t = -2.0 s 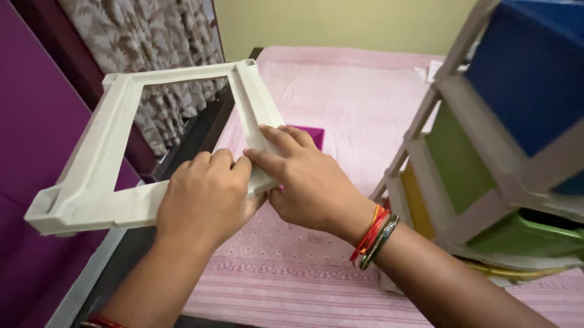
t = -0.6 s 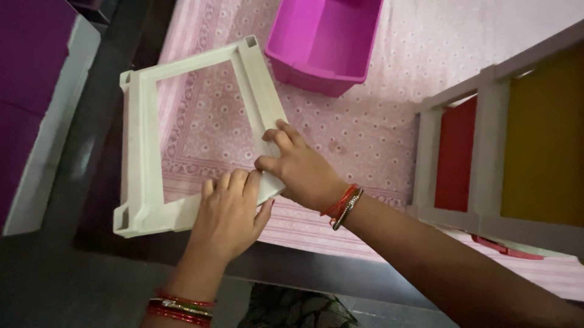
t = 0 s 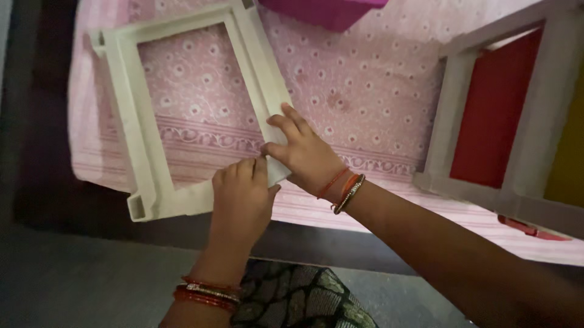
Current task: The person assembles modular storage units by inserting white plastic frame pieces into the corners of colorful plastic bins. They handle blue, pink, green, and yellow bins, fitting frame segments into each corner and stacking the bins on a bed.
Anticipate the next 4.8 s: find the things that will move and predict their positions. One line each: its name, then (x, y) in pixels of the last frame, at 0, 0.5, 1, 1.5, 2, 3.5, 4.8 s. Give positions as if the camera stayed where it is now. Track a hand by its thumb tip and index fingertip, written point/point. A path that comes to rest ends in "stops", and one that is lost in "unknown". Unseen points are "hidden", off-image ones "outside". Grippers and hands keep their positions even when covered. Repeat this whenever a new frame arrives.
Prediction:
white rectangular plastic frame: (190, 111) (201, 108) (186, 107) (211, 116) stops
left hand: (277, 189)/(262, 156) (272, 183)/(267, 158) (268, 181)/(261, 155) (250, 187)/(231, 129) unknown
right hand: (286, 172)/(266, 152) (289, 160)/(272, 156) (282, 165)/(264, 152) (280, 188)/(244, 126) unknown

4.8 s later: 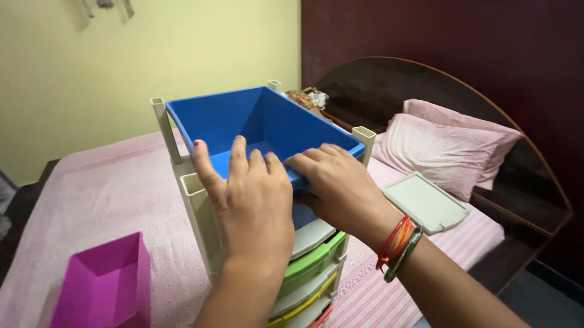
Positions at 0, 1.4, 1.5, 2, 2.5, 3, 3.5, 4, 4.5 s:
blue plastic bin: (260, 141) outside outside hidden outside outside outside outside (51, 326)
left hand: (267, 182)/(266, 156) outside outside unknown
right hand: (298, 202)/(288, 165) (83, 135)/(29, 96) outside unknown

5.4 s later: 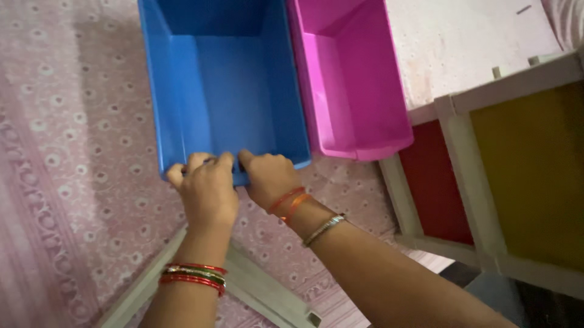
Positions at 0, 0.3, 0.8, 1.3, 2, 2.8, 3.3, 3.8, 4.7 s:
blue plastic bin: (226, 82) (224, 86) (222, 70) stops
left hand: (224, 176)/(229, 170) (218, 188)/(225, 169) (240, 217)/(245, 157) outside/(462, 317) unknown
right hand: (248, 175)/(247, 164) (252, 197)/(244, 165) (300, 212)/(272, 170) unknown

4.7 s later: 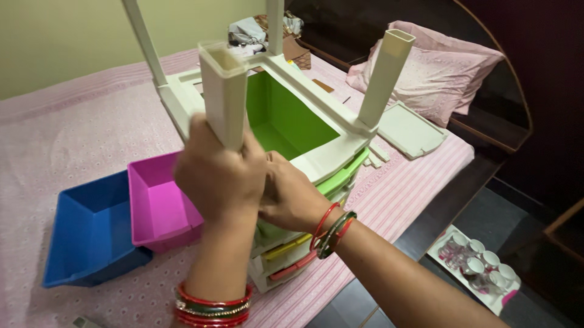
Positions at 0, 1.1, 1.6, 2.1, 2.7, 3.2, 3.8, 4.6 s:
white plastic corner post: (225, 114) (424, 118) (417, 139) (389, 159) (377, 187) (372, 203) (383, 183) hidden
left hand: (241, 113)/(221, 122) (439, 135)/(423, 140) (421, 154)/(403, 140) (399, 167)/(393, 160) (388, 194)/(377, 191) (383, 212)/(371, 211) (380, 183)/(365, 187) (404, 116)/(384, 114)
right hand: (244, 208)/(239, 170) (431, 158)/(414, 152) (423, 159)/(411, 159) (396, 177)/(393, 172) (390, 198)/(385, 194) (387, 211)/(379, 206) (391, 187)/(381, 180) (408, 122)/(395, 113)

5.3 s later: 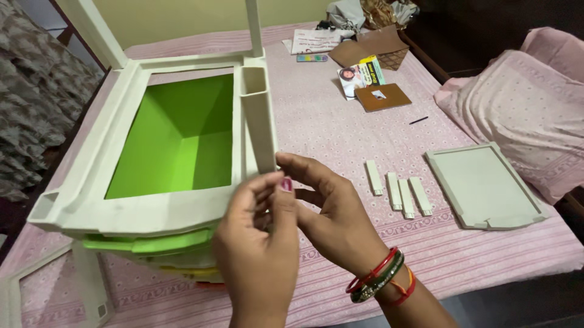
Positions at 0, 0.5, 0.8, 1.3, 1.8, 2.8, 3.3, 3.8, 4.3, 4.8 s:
white plastic corner post: (261, 137) (261, 137) (267, 129) (254, 126) (258, 111) (263, 103) (287, 101) (257, 84) (340, 125) (431, 144)
left hand: (285, 188)/(278, 176) (259, 157)/(233, 135) (279, 150)/(276, 136) (283, 131)/(268, 133) (293, 103)/(282, 129) (287, 89)/(282, 108) (308, 99)/(297, 111) (298, 58)/(311, 85) (359, 103)/(370, 126) (423, 151)/(419, 154)
right hand: (281, 198)/(279, 158) (274, 199)/(271, 155) (274, 196)/(274, 157) (268, 199)/(271, 161) (269, 191)/(271, 162) (270, 189)/(274, 156) (279, 190)/(275, 175) (295, 186)/(294, 139) (360, 166)/(352, 155) (437, 168)/(429, 168)

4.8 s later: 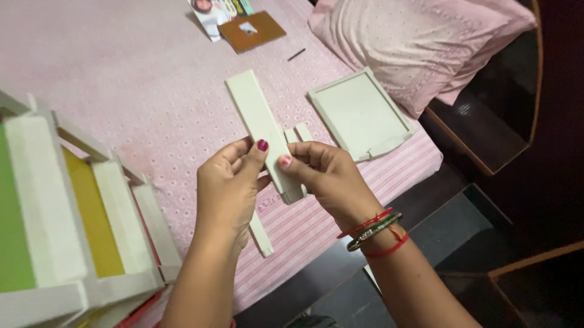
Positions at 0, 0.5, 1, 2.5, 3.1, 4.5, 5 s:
white plastic corner post: (265, 137) (302, 170) (297, 203) (291, 220) (295, 231) (295, 231) hidden
left hand: (261, 144)/(266, 140) (301, 176)/(294, 171) (299, 222)/(293, 205) (289, 221)/(285, 211) (282, 196)/(263, 176) outside outside
right hand: (284, 161)/(280, 157) (311, 176)/(306, 174) (303, 207)/(305, 204) (297, 222)/(294, 214) (284, 189)/(277, 178) outside outside

